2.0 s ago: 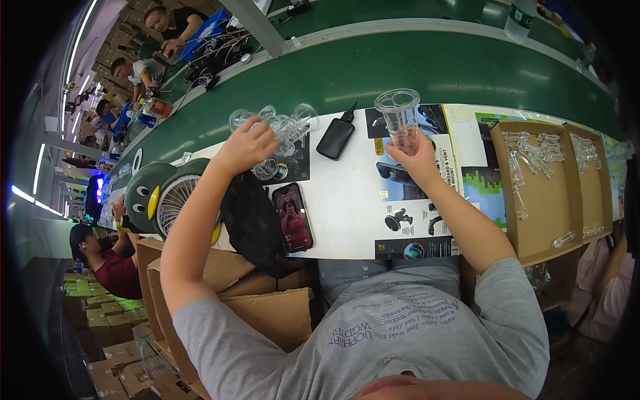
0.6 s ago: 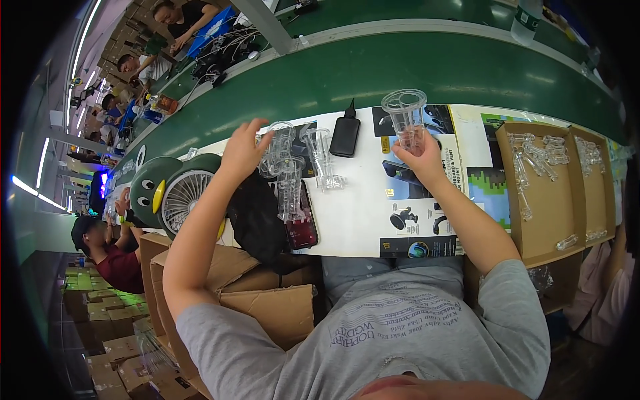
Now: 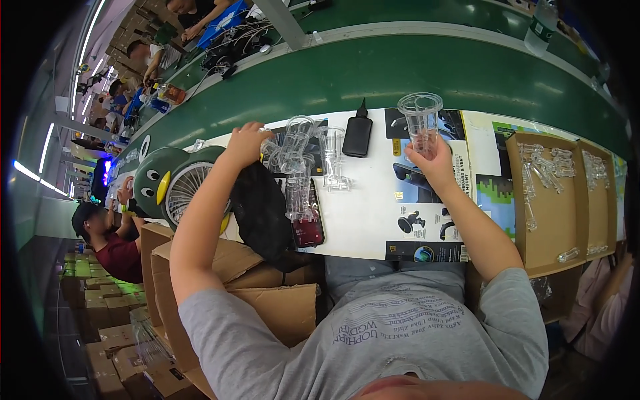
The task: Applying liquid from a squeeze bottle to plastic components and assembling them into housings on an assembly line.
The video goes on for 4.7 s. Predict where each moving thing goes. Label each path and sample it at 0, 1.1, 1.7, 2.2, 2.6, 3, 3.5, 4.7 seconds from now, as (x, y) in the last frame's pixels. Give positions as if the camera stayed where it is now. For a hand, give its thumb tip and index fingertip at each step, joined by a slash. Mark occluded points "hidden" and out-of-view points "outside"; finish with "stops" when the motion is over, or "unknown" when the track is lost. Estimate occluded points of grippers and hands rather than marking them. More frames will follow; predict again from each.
clear flared plastic leg piece: (268, 148) (274, 121) (266, 123) stops
clear flared plastic leg piece: (297, 197) (297, 197) (297, 197) (297, 197) (297, 197) (297, 197) (297, 183) (267, 127)
left hand: (258, 143)/(270, 134) (270, 124)/(268, 111) (269, 134)/(260, 118) (277, 137)/(263, 114) (270, 128)/(260, 122) (281, 169)/(264, 171) (296, 214)/(294, 201) (252, 142)/(245, 137)

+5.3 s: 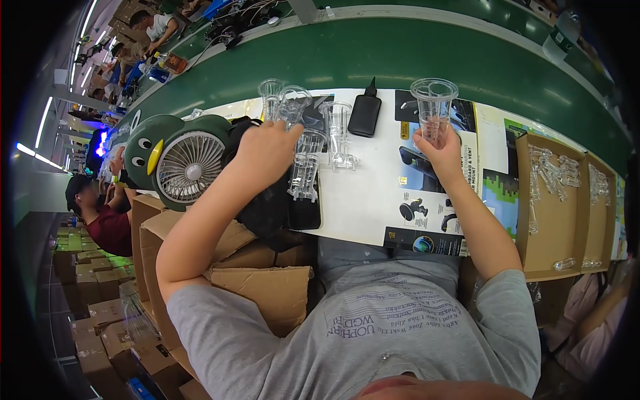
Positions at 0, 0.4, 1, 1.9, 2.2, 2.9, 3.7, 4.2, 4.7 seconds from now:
clear flared plastic leg piece: (433, 110) (432, 108) (434, 108) (437, 108) (447, 104) (448, 104) (452, 103) (443, 109) (491, 96)
clear flared plastic leg piece: (291, 108) (311, 120) stops
clear flared plastic leg piece: (305, 166) (309, 161) (297, 106) (284, 109) stops
bunch of clear plastic leg pieces: hidden hidden hidden hidden hidden (215, 270) (197, 258) (189, 178) (425, 142)
clear flared plastic leg piece: hidden hidden hidden hidden hidden hidden hidden (207, 134) (401, 124)
left hand: (289, 147)/(291, 135) (317, 172)/(299, 147) (305, 106)/(281, 98) (281, 108)/(264, 103) (160, 177)/(150, 186) (216, 276)/(207, 257) (204, 269)/(192, 251) (182, 221)/(172, 198) (394, 163)/(405, 160)

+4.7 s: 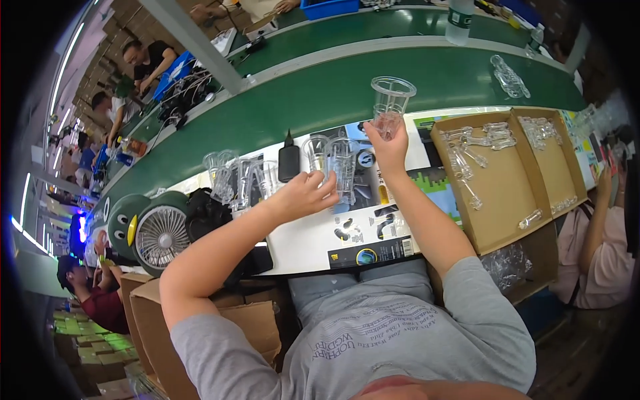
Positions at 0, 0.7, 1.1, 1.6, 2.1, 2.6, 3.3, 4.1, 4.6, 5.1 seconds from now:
clear flared plastic leg piece: (390, 105) (361, 120) (367, 114) (384, 90) (502, 57) (486, 70) (310, 82) (318, 145) (318, 153) (313, 160)
clear plastic figure body with arms: (509, 77) (509, 77) (509, 77) (509, 77) (509, 77) (509, 76) (278, 43) (225, 144) (230, 145) (224, 151)
left hand: (321, 195)/(329, 189) (349, 231)/(335, 220) (347, 309)/(366, 299) (281, 286)/(305, 271) (303, 262)/(333, 235) (334, 209)/(356, 183) (242, 86)/(277, 74) (157, 164)/(167, 118) (161, 166)/(169, 117) (159, 182)/(169, 123)
right hand: (366, 126)/(378, 118) (348, 140)/(362, 129) (355, 134)/(368, 127) (360, 104)/(380, 94) (486, 46)/(494, 58) (496, 64)/(499, 72) (310, 105)/(312, 65) (317, 154)/(319, 139) (313, 162)/(318, 150) (315, 172)/(320, 150)

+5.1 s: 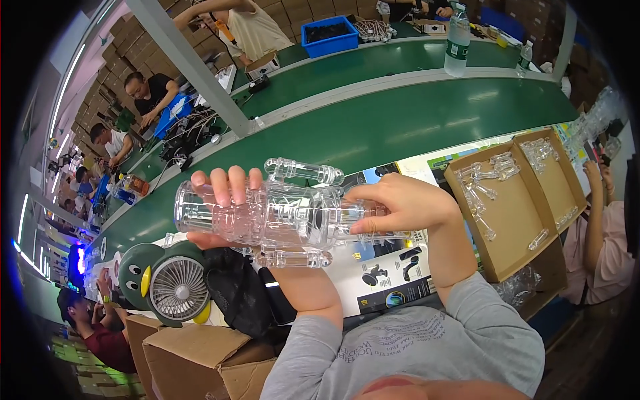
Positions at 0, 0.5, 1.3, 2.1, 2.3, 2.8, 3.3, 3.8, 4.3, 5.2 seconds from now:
clear flared plastic leg piece: (348, 218) (354, 229) (620, 241) (524, 283) (536, 277) (518, 281) (512, 283) (515, 266) (544, 238) (378, 113)
clear plastic figure body with arms: (258, 213) (250, 223) (280, 262) (287, 288) (308, 296) (309, 291) (317, 295) (283, 270) (357, 205) (332, 133)
left hand: (187, 247)/(194, 182) (179, 255)/(177, 198) (186, 271)/(173, 210) (196, 259)/(180, 197) (203, 257)/(187, 194) (215, 258)/(197, 195) (220, 265)/(199, 203) (186, 304)/(161, 250) (333, 191)/(266, 151) (166, 255)/(160, 236)
right hand: (354, 232)/(351, 206) (354, 241)/(342, 221) (344, 281)/(320, 229) (315, 275)/(296, 259) (323, 275)/(309, 264) (311, 278)/(298, 265) (310, 280)/(299, 266) (319, 240)/(287, 201) (304, 219)/(305, 156) (352, 134)/(332, 121)

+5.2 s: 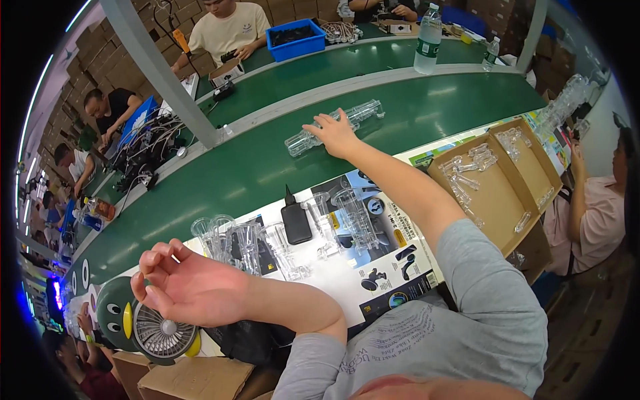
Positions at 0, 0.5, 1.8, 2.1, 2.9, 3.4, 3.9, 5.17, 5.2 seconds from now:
black squeeze bottle: (296, 222) (293, 236) (443, 106) (471, 111) (476, 121) (489, 129) (504, 150) stops
clear flared plastic leg piece: (322, 228) (322, 228) (322, 228) (328, 230) (382, 153) (294, 146) (315, 149) (320, 158) (319, 157)
left hand: (151, 295)/(139, 272) (148, 309)/(137, 290) (315, 195)/(307, 200) (316, 203)/(307, 210) (371, 164)/(350, 136) (298, 157)/(265, 124) (315, 167)/(285, 129) (318, 172)/(285, 137) (318, 173)/(284, 138)
right hand: (327, 137)/(306, 125) (302, 220)/(297, 218) (383, 107)/(402, 79) (414, 104)/(416, 83) (421, 116)/(408, 89) (427, 121)/(411, 92) (422, 139)/(418, 107) (428, 142)/(411, 109) (428, 141)/(411, 109)

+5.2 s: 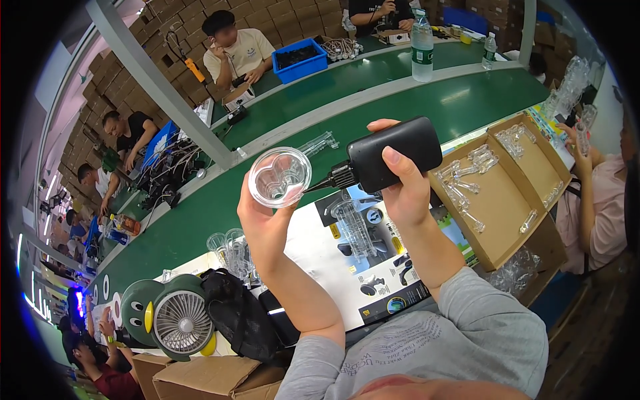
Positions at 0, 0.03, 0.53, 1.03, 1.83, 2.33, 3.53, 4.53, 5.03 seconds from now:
clear flared plastic leg piece: (280, 178) (279, 178) (276, 182) (276, 184) (277, 185) (279, 197) (292, 244) (304, 265) (306, 268)
left hand: (302, 187)/(274, 160) (302, 188)/(273, 160) (300, 192)/(270, 163) (298, 198)/(262, 169) (270, 192)/(253, 164) (261, 198)/(266, 170) (270, 237)/(299, 213) (281, 251)/(322, 245) (283, 252)/(325, 251)
right hand: (387, 153)/(376, 124) (387, 152)/(376, 124) (392, 152)/(382, 122) (398, 151)/(387, 121) (400, 150)/(389, 121) (399, 151)/(384, 122) (397, 160)/(384, 128) (397, 164)/(375, 137) (397, 166)/(374, 139)

